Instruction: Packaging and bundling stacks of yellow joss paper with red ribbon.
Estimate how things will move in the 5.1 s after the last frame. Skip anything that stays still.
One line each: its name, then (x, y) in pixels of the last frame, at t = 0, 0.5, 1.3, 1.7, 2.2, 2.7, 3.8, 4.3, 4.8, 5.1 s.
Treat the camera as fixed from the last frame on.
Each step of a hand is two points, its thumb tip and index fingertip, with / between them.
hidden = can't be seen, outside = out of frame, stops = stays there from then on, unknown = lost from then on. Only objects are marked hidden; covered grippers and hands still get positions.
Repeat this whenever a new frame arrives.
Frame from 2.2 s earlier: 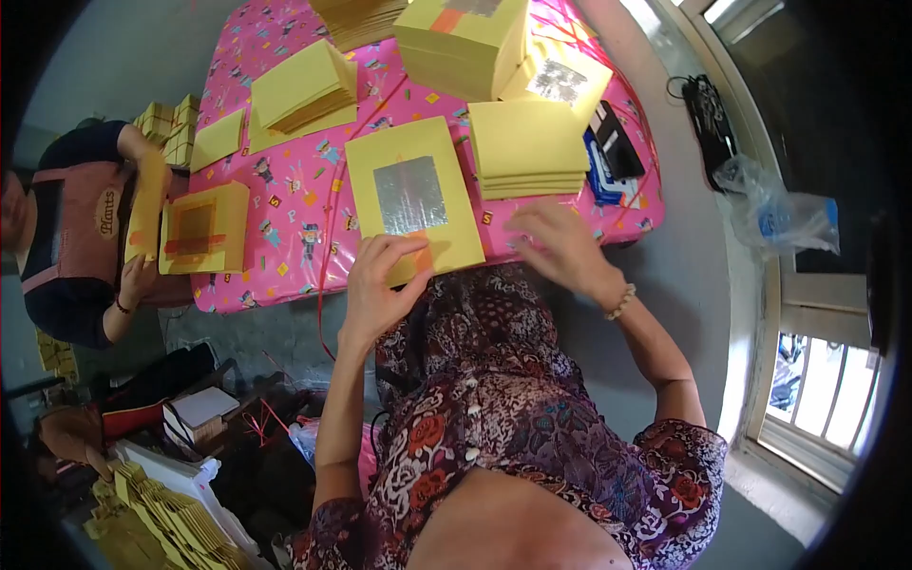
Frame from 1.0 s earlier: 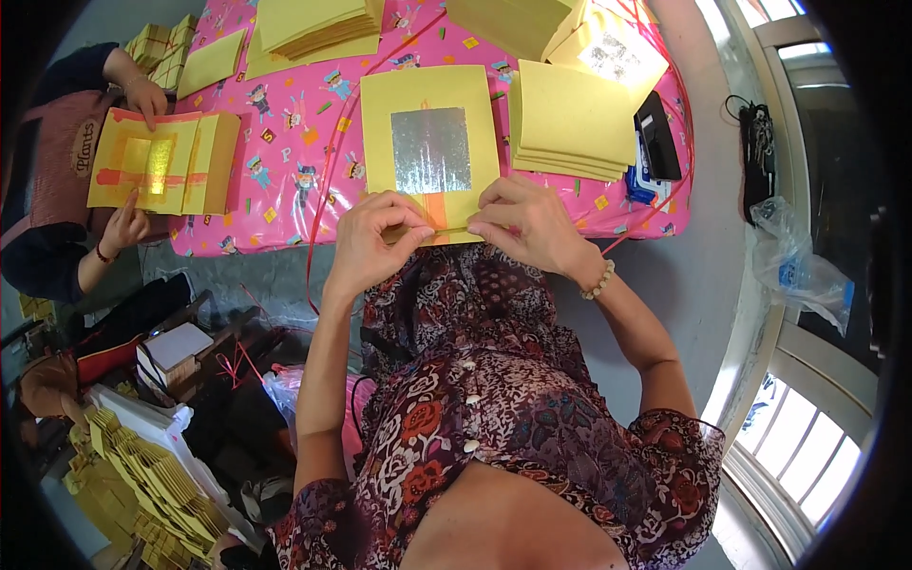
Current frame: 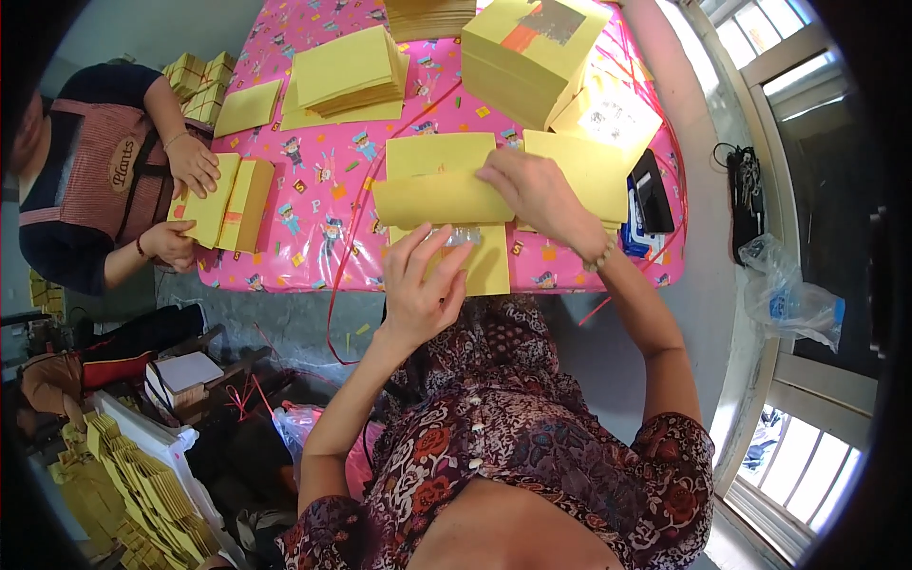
yellow joss paper sheets with silver foil: (442, 198) (447, 173) (448, 176) (449, 177) (454, 176) (449, 176) (450, 177) (450, 173) (449, 174) (446, 165)
left hand: (456, 273)/(464, 247) (473, 234)/(463, 181) unknown
right hand: (482, 176)/(495, 175) (468, 137)/(481, 131) (447, 148)/(446, 138) (448, 151)/(443, 143) (453, 139)/(454, 127) (486, 216)/(483, 205) (458, 221)/(479, 199) (458, 216)/(481, 195) (467, 216)/(471, 202) (461, 207)/(466, 195)

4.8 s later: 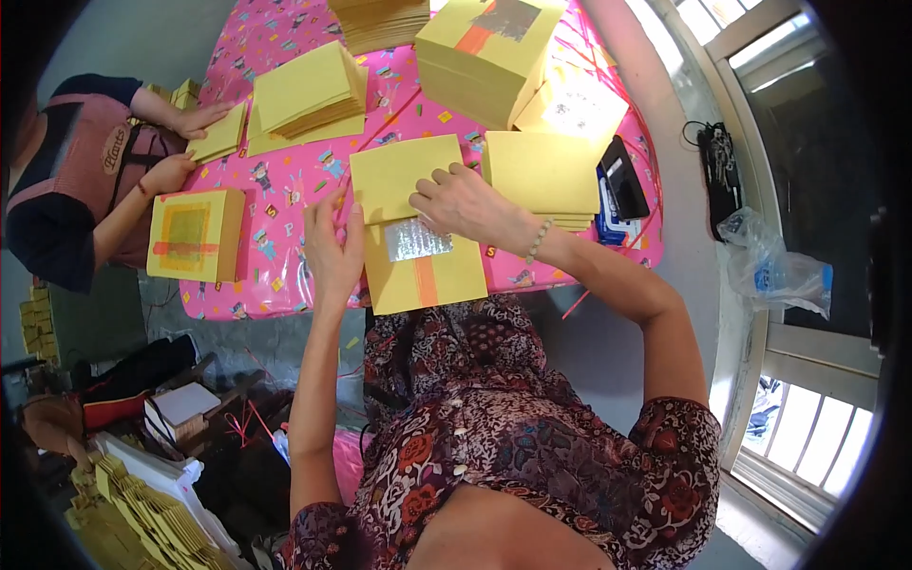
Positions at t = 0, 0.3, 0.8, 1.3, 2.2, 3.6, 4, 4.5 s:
yellow joss paper sheets with silver foil: (406, 178) (403, 170) (475, 135) (535, 175) (543, 169) stops
yellow joss paper sheets with silver foil: (418, 239) (418, 239) (418, 239) (418, 239) (415, 218) (407, 223) (406, 220) (394, 219)
left hand: (363, 210)/(347, 189) (357, 194)/(336, 182) (419, 175)/(395, 140) (495, 195)/(483, 165) (431, 268)/(425, 246) (409, 299)/(399, 296) (408, 295)/(398, 294) (399, 284)/(389, 260)
right hand: (429, 217)/(431, 203) (421, 209)/(424, 196) (534, 155)/(549, 127) (573, 188)/(589, 170) (575, 183)/(588, 163) (460, 299)/(462, 285) (459, 301)/(458, 282) (451, 258)/(457, 245)

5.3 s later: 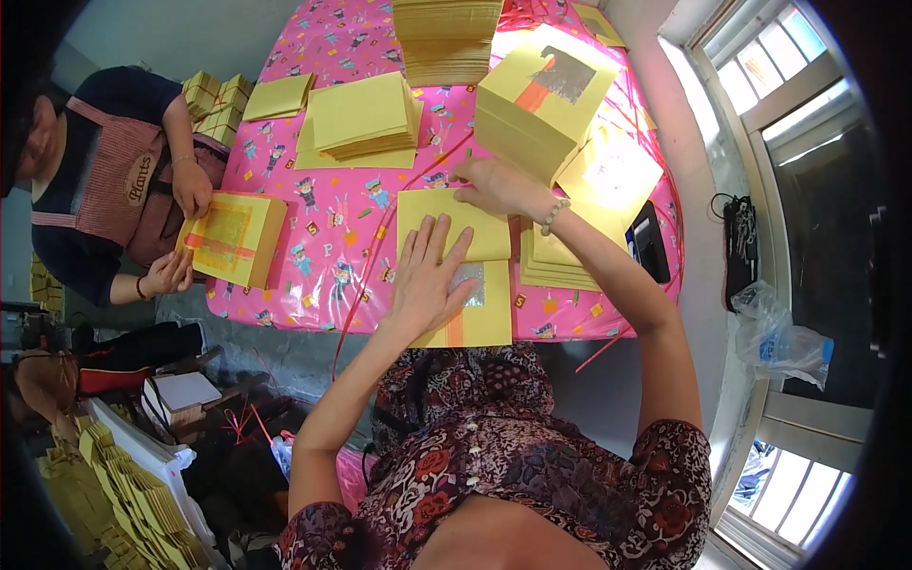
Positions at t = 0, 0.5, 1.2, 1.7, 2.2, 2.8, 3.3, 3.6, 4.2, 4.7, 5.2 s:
yellow joss paper sheets with silver foil: (453, 225) (454, 225) (455, 227) (456, 228) (455, 229) (453, 224) (453, 226) (454, 226) (446, 209) (549, 189) (568, 235)
right hand: (458, 196)/(457, 181) (447, 201)/(441, 188) (449, 202)/(443, 189) (447, 199)/(443, 186) (448, 198)/(446, 188) (482, 263)/(475, 253) (483, 265)/(485, 253) (482, 265)/(486, 250) (472, 247)/(479, 233) (594, 221)/(612, 192) (601, 257)/(616, 238)

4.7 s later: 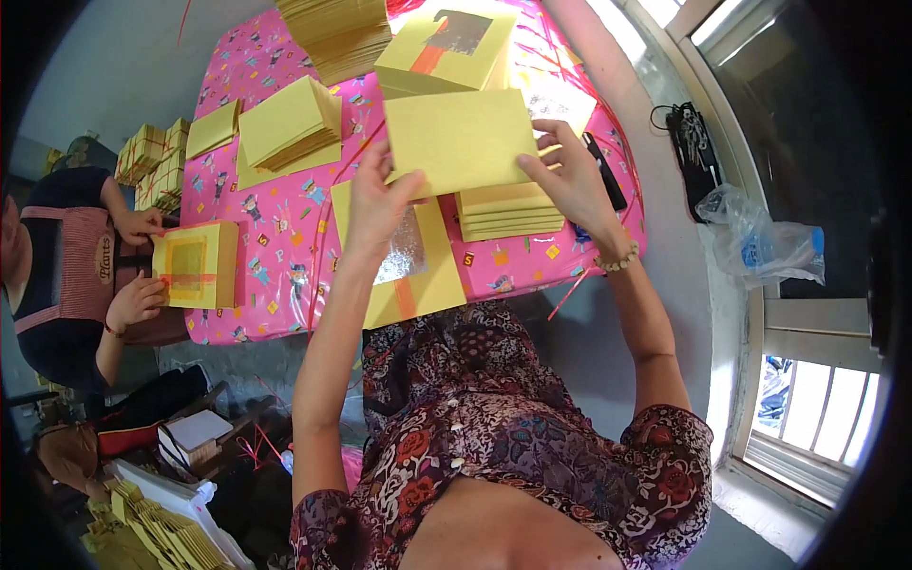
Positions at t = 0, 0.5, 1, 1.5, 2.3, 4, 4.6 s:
yellow joss paper sheets with silver foil: (462, 141) (505, 185) (505, 185) (510, 169) stops
yellow joss paper sheets with silver foil: (398, 245) (398, 245) (398, 245) (390, 242) (389, 243) (387, 203) (391, 204)
left hand: (421, 170)/(405, 140) (475, 202)/(460, 181) (470, 206)/(453, 171) (404, 312)/(388, 286) (392, 312)/(383, 311) (424, 263)/(412, 212) unknown
right hand: (518, 161)/(533, 129) (546, 199)/(559, 177) (547, 201)/(559, 177) (468, 274)/(467, 252) (437, 305)/(440, 296) (400, 170)/(409, 164) (386, 179)/(377, 172)

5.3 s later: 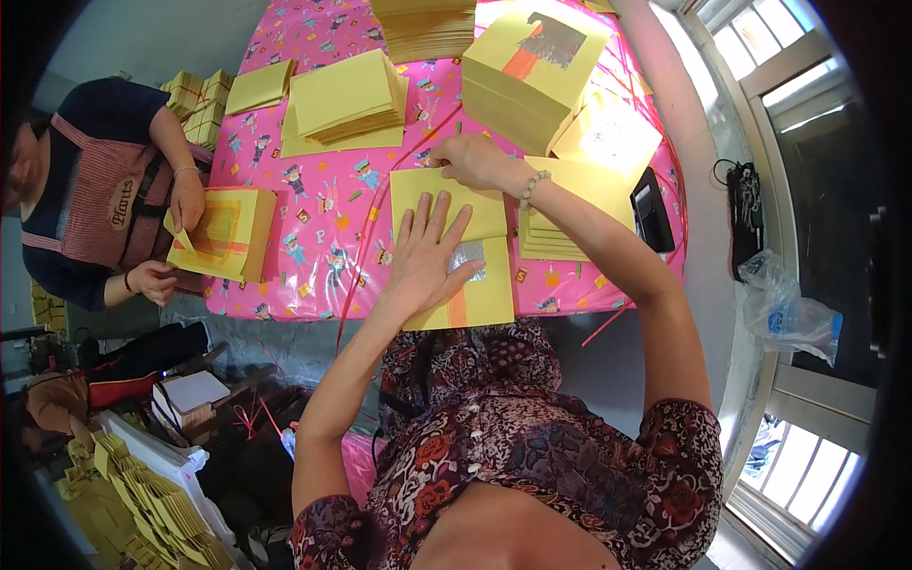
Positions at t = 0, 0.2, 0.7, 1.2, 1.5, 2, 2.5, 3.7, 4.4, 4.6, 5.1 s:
yellow joss paper sheets with silver foil: (449, 204) (449, 203) (446, 202) (446, 201) (443, 200) (431, 190) (554, 165) (572, 191) (580, 188) stops
left hand: (477, 262)/(467, 207) (479, 265)/(466, 207) (477, 267)/(461, 205) (461, 267)/(433, 196) (443, 250)/(423, 188) (386, 200)/(360, 178) (503, 179)/(490, 143) (526, 204)/(504, 166) (436, 328)/(432, 299) (440, 321)/(430, 308) (440, 307)/(429, 304)
right hand: (445, 176)/(437, 166) (448, 172)/(440, 154) (477, 240)/(474, 220) (482, 237)/(482, 226) (468, 240)/(466, 215) (467, 224)/(471, 209) (606, 182)/(624, 155) (621, 201)/(628, 191) (479, 324)/(481, 306) (482, 316)/(485, 303) (480, 307)/(485, 301)

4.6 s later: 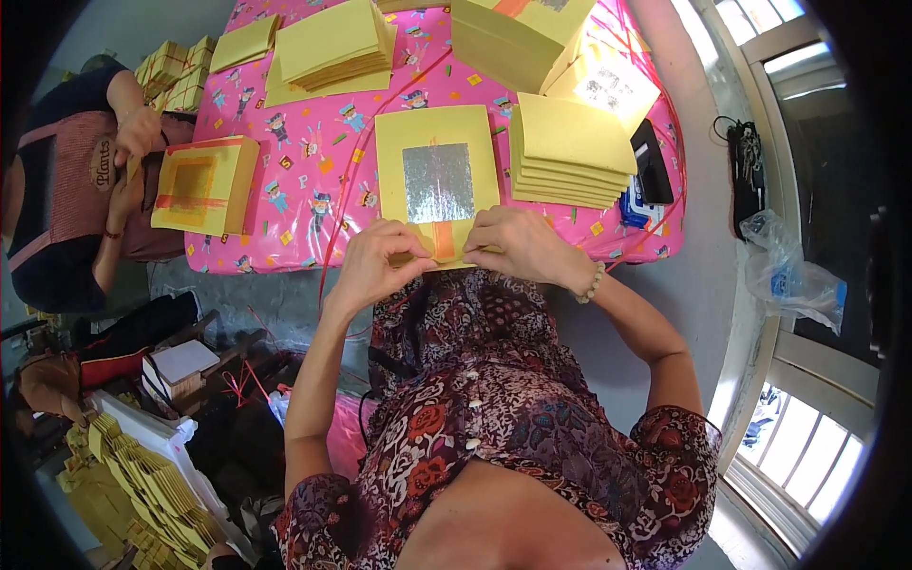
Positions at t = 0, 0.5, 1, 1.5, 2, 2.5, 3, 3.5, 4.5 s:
yellow joss paper sheets with silver foil: (437, 184) (438, 183) (435, 183) (430, 157) (437, 145) stops
left hand: (429, 267)/(419, 253) (430, 252)/(418, 249) (425, 249)/(415, 247) (441, 228)/(442, 193) (461, 201)/(446, 143) (463, 200)/(444, 142) unknown
right hand: (474, 261)/(478, 248) (473, 252)/(478, 246) (465, 249)/(471, 239) (450, 135)/(460, 126) (449, 119)/(455, 103) (440, 128)/(431, 111) (434, 120)/(426, 109) (432, 122)/(424, 114) (470, 190)/(465, 178)

